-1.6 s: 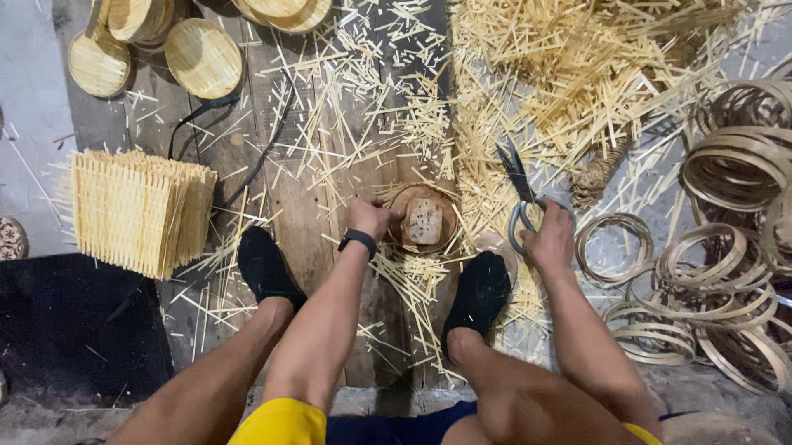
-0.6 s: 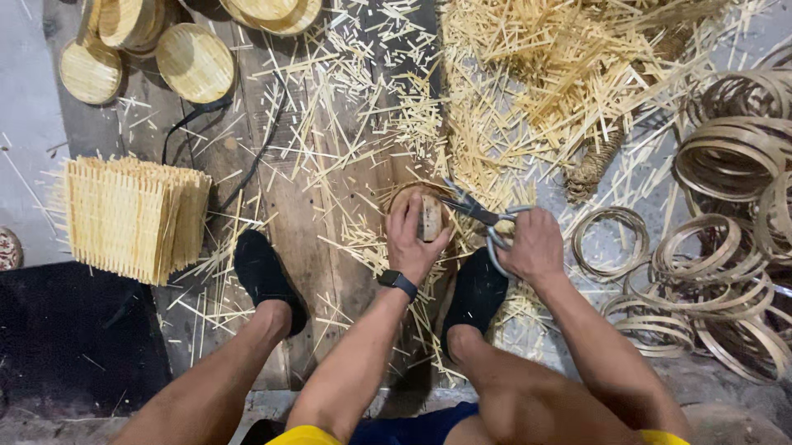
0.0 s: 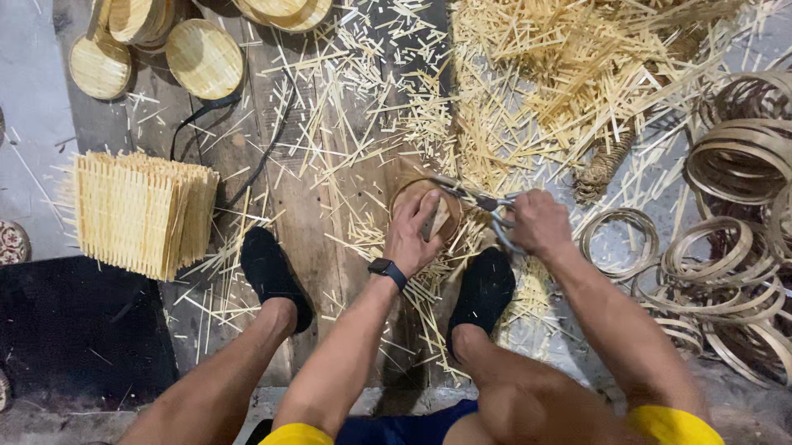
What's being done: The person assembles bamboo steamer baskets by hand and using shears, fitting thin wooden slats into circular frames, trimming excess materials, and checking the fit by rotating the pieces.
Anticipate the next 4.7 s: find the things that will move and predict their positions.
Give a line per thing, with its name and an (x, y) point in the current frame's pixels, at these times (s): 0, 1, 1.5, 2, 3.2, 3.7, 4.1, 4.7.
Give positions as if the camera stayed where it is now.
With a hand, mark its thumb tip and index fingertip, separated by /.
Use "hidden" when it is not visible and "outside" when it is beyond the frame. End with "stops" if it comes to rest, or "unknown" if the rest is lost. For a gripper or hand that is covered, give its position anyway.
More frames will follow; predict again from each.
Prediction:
large metal shears: (486, 205) (489, 196) (490, 196) (537, 180) (538, 186) stops
round wooden mold with block base: (428, 213) (418, 211) (422, 212) (425, 214) (430, 222) (433, 223) (437, 221) (439, 237)
round woven bamboo tray: (426, 211) (418, 207) (422, 211) (427, 211) (430, 220) (433, 220) (428, 214) (401, 236)
left hand: (434, 236)/(436, 190) (431, 232)/(425, 199) (425, 242)/(434, 209) (402, 180)/(402, 175) (399, 221)/(393, 216) (401, 221)/(398, 216) (409, 222)/(405, 209) (378, 210)/(382, 205)
right hand: (505, 226)/(522, 211) (507, 208)/(527, 198) (510, 210)/(527, 203) (507, 208)/(518, 200) (462, 221)/(465, 227) (464, 221)/(466, 226) (433, 242)/(455, 201) (453, 233)/(445, 240)

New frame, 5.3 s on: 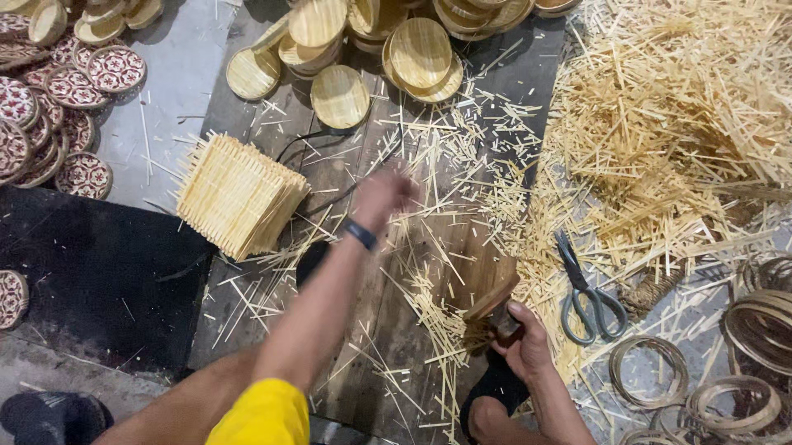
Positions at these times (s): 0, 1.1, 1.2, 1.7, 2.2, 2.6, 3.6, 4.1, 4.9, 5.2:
round wooden mold with block base: (494, 309) (464, 280) (464, 279) hidden hidden hidden hidden hidden hidden hidden
woven bamboo slat mat: hidden (242, 186) (229, 163) (465, 279) (464, 284) (456, 280) (472, 289) stops
thin bamboo ring: hidden hidden hidden hidden hidden hidden (622, 311) (523, 377) (488, 306) (475, 302)
left hand: (408, 178)/(413, 188) (244, 193)/(245, 189) (246, 184)/(242, 175) (454, 330)/(461, 313) (432, 279)/(426, 275) (427, 273)/(413, 256) (543, 313)/(557, 301) (529, 304)/(542, 309) (465, 279)/(482, 278) (435, 246)/(451, 260)
right hand: (513, 304)/(501, 307) (486, 298)/(483, 307) (487, 299)/(483, 308) (492, 298)/(501, 303) (492, 298)/(500, 295) (587, 320)/(598, 319) (718, 329)/(675, 344) (528, 356)/(530, 320) (483, 286)/(497, 271) (538, 275)/(513, 283)

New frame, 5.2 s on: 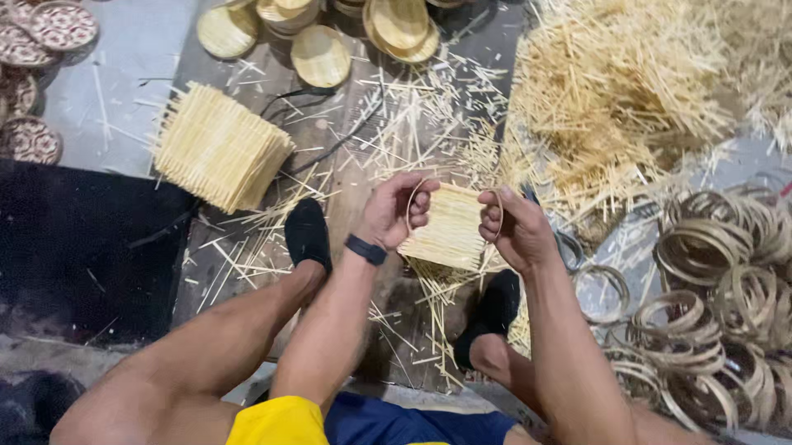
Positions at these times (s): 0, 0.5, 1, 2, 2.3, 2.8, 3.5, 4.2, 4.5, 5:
thin bamboo ring: (454, 220) (448, 222) (439, 230) (434, 236) (431, 237) (442, 234) (444, 235) (445, 238) (441, 238) (434, 233)
left hand: (415, 173)/(430, 185) (419, 178)/(417, 193) (411, 219)/(407, 216) (406, 226)/(401, 220) (403, 227)/(397, 222) (440, 209)/(438, 199) (450, 206)/(449, 204) (448, 204)/(440, 207) (445, 200)/(435, 195) (411, 213)/(406, 220)
right hand: (507, 188)/(485, 201) (495, 182)/(488, 217) (468, 231)/(473, 228) (462, 236)/(468, 234) (461, 238)/(467, 236) (433, 256)/(430, 270) (429, 263)/(428, 277) (464, 220)/(467, 237) (451, 197)/(449, 207) (432, 191)/(443, 206)

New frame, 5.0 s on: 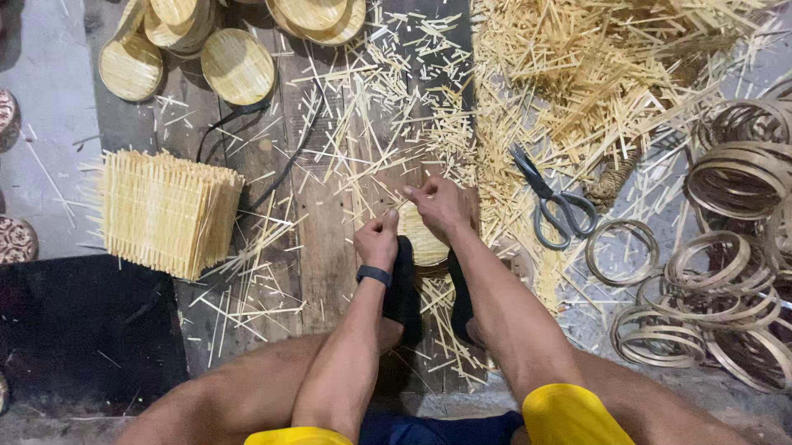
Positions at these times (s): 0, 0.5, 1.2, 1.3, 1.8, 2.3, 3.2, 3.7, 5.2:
large metal shears: (551, 198) (551, 198) (532, 207) (533, 216) (485, 253) (510, 233) (493, 231) stops
woven bamboo slat mat: (422, 232) (424, 206) (424, 226) (426, 227) (429, 222) (428, 222) (433, 222) stops
left hand: (394, 214)/(392, 221) (422, 216)/(400, 187) (443, 245)/(409, 206) (445, 243)/(423, 204) (445, 242)/(415, 205) (434, 246)/(421, 211) (432, 247)/(442, 211) (456, 247)/(445, 217) (434, 254)/(440, 212)
right hand: (406, 190)/(425, 202) (580, 180)/(599, 175) (540, 247)/(555, 224) (539, 252)/(547, 238) (468, 277)/(477, 276) (487, 261)/(499, 266) (507, 243)/(526, 234) (508, 237)/(524, 224) (503, 243)/(527, 230)

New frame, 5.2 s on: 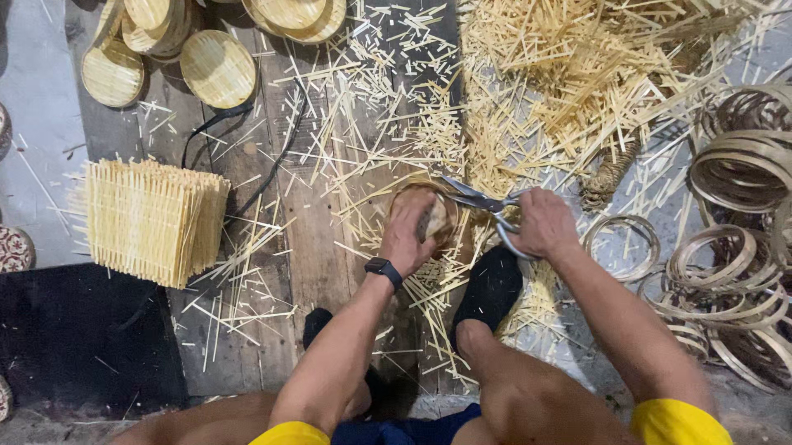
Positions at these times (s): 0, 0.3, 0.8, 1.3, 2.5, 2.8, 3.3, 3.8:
large metal shears: (493, 208) (492, 206) (489, 208) (490, 208) (488, 204) (492, 203) (530, 185) (527, 188)
round wooden mold with block base: (424, 215) (423, 213) (425, 216) (426, 217) (430, 217) (428, 217) (433, 228) (437, 247)
woven bamboo slat mat: (423, 213) (423, 211) (425, 213) (426, 214) (430, 216) (428, 216) (433, 222) (437, 236)
thin bamboo ring: (423, 213) (423, 211) (425, 213) (426, 214) (430, 216) (428, 216) (433, 222) (437, 236)
left hand: (427, 239)/(431, 196) (439, 242)/(435, 208) (448, 242)/(445, 216) (448, 233)/(445, 214) (434, 243)/(442, 197) (432, 244)/(440, 195) (415, 203)/(415, 194) (419, 212)/(422, 202)
right hand: (502, 225)/(528, 212) (511, 215)/(523, 204) (502, 222)/(523, 208) (505, 223)/(529, 209) (498, 216)/(520, 208) (500, 223)/(527, 212) (526, 224)/(562, 191) (456, 224)/(461, 219)

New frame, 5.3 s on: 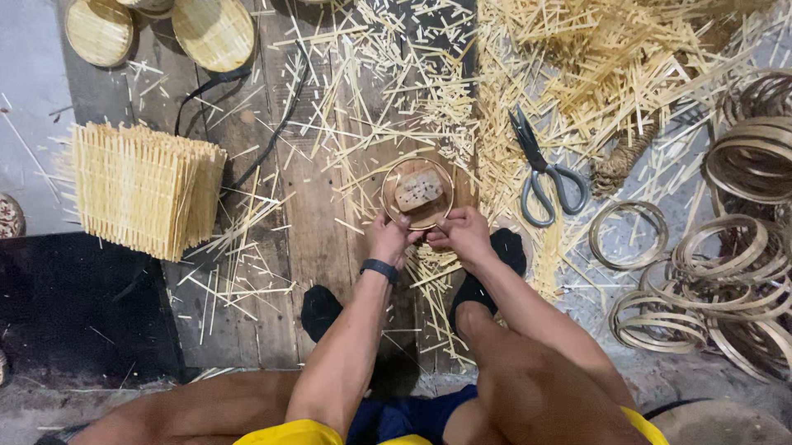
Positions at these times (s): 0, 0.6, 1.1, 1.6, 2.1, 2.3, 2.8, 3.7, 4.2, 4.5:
round wooden mold with block base: (418, 192) (444, 207) (460, 220) (442, 206) (417, 190) (417, 189) (417, 189) hidden hidden hidden
woven bamboo slat mat: (417, 193) (441, 203) (386, 209) hidden hidden hidden hidden hidden hidden hidden
thin bamboo ring: (417, 193) (441, 203) (386, 209) hidden hidden hidden hidden hidden hidden hidden
woven bamboo slat mat: hidden hidden hidden hidden hidden (118, 184) (130, 183) (418, 203) stops
left hand: (405, 216)/(395, 204) (423, 194)/(424, 179) (361, 176)/(358, 181) (385, 168)/(377, 163) (307, 168)/(287, 153) (199, 176)/(140, 174) (178, 208)/(141, 201) (403, 245)/(395, 228) (385, 204)/(374, 195) (384, 203)/(361, 187)
right hand: (438, 218)/(447, 217) (431, 224)/(457, 201) (479, 219)/(464, 212) (469, 216)/(450, 203) (440, 204)/(437, 207) (457, 208)/(451, 218) (461, 209)/(455, 216) (449, 210)/(453, 204) (450, 206)/(461, 199) (571, 210)/(580, 208)

